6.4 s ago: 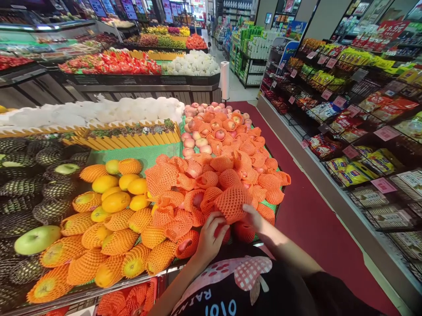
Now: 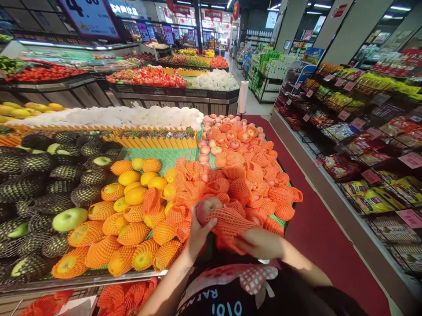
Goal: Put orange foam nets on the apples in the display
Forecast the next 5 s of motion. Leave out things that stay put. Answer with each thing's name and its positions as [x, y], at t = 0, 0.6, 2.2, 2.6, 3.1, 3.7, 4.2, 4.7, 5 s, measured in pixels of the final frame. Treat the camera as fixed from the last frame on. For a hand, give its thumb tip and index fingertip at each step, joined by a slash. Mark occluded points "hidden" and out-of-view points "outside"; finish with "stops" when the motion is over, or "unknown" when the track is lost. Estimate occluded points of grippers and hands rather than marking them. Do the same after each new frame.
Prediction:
red apple: [208, 212] [218, 224] [230, 222] [228, 222] [229, 228] [210, 216] [214, 156] hidden hidden
orange foam net: [232, 228] [233, 261] [231, 225] [229, 224] [226, 226] [208, 216] [214, 157] hidden hidden
left hand: [216, 217]/[204, 203] [224, 239]/[214, 215] unknown
right hand: [235, 246]/[230, 241] [227, 250]/[231, 237] [226, 202]/[229, 205] unknown

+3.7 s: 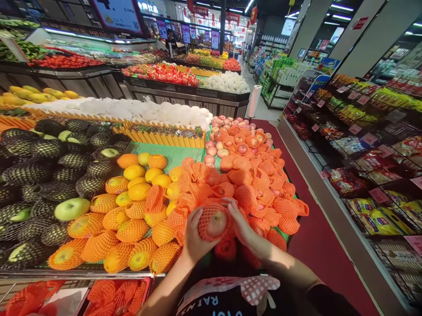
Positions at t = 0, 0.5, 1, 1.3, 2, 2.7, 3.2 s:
red apple: [214, 223] [222, 159] hidden hidden hidden hidden hidden
orange foam net: [212, 223] [221, 160] hidden hidden hidden hidden hidden
orange foam net: hidden hidden hidden [199, 180] [221, 217] [238, 245] [243, 238]
left hand: [220, 234]/[203, 211] [198, 199]/[195, 186] [180, 205]/[180, 197] [188, 206]/[190, 198] [215, 224]/[213, 223] [234, 258]/[227, 252] [235, 252]/[229, 258]
right hand: [223, 209]/[219, 203] [218, 169]/[225, 153] unknown

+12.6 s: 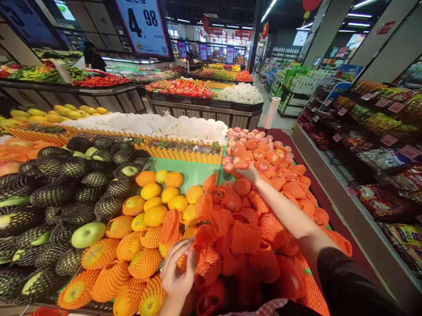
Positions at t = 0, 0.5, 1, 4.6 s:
left hand: [189, 250]/[191, 245] [182, 234]/[185, 232] [177, 243]/[181, 242] unknown
right hand: [235, 169]/[243, 164] [222, 182]/[222, 177] [226, 184]/[223, 182] unknown

